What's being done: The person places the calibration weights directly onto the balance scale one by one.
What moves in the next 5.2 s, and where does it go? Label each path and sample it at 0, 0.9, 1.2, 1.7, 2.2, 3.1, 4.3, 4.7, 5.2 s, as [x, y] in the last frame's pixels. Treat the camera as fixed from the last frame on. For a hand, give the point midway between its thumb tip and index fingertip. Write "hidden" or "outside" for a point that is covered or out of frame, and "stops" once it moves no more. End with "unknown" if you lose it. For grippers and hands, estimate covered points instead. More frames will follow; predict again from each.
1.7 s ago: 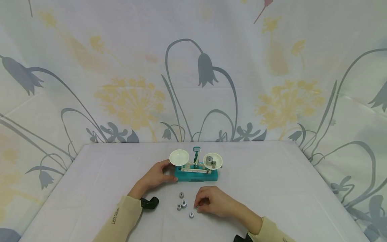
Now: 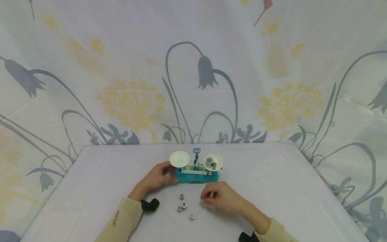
tiny silver calibration weight: [201, 200] [214, 180] [217, 171] [217, 166] stops
right hand: [204, 200] [215, 180] [219, 172] [220, 166] [218, 167] [221, 166] [222, 170] [218, 170] [216, 172]

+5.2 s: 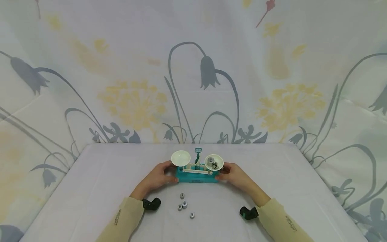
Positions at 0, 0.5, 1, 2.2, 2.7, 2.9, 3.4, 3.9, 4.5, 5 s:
left hand: [181, 172] [181, 172] [179, 168] [174, 183] [182, 195] [182, 199] [183, 206] [184, 212] [184, 209] [184, 206]

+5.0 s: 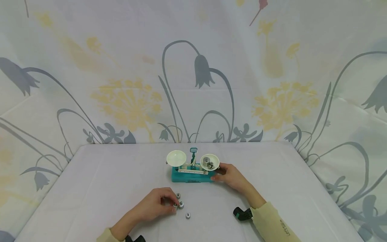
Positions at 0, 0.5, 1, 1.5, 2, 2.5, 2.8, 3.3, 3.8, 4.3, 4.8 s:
silver calibration weight: [175, 206] [174, 201] [172, 195] [170, 189] [168, 182] [166, 176] [166, 173] [167, 164] [171, 158] [175, 153] [179, 153]
left hand: [180, 206] [178, 202] [176, 194] [173, 188] [173, 182] [170, 176] [170, 173] [171, 165] [174, 159] [178, 155] [182, 153]

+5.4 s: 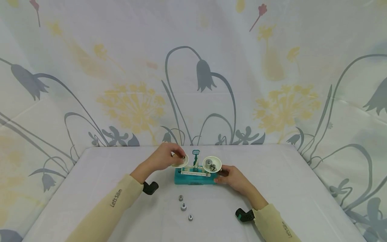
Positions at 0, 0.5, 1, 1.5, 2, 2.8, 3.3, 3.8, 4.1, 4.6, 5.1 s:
left hand: [186, 158] [185, 158] [182, 158] [172, 159] [160, 174] [178, 193] [185, 197] [183, 199] stops

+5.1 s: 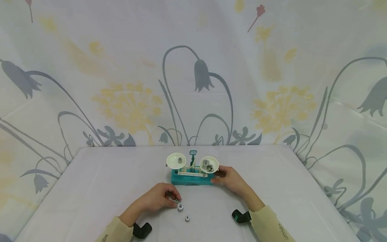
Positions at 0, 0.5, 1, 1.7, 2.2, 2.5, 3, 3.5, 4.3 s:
silver calibration weight: [177, 201] [178, 199] [176, 196] [175, 191] [175, 189] [175, 187] [174, 183] [174, 176] [174, 163]
left hand: [181, 201] [180, 199] [180, 196] [179, 193] [179, 190] [178, 188] [179, 184] [179, 177] [178, 164]

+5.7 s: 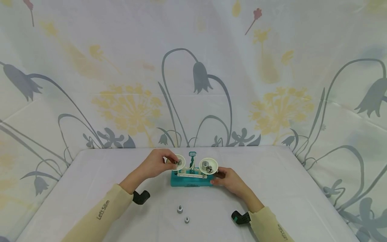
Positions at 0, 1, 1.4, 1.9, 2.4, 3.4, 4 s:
left hand: [179, 164] [175, 166] [169, 172] [169, 185] [175, 195] [181, 205] [183, 207]

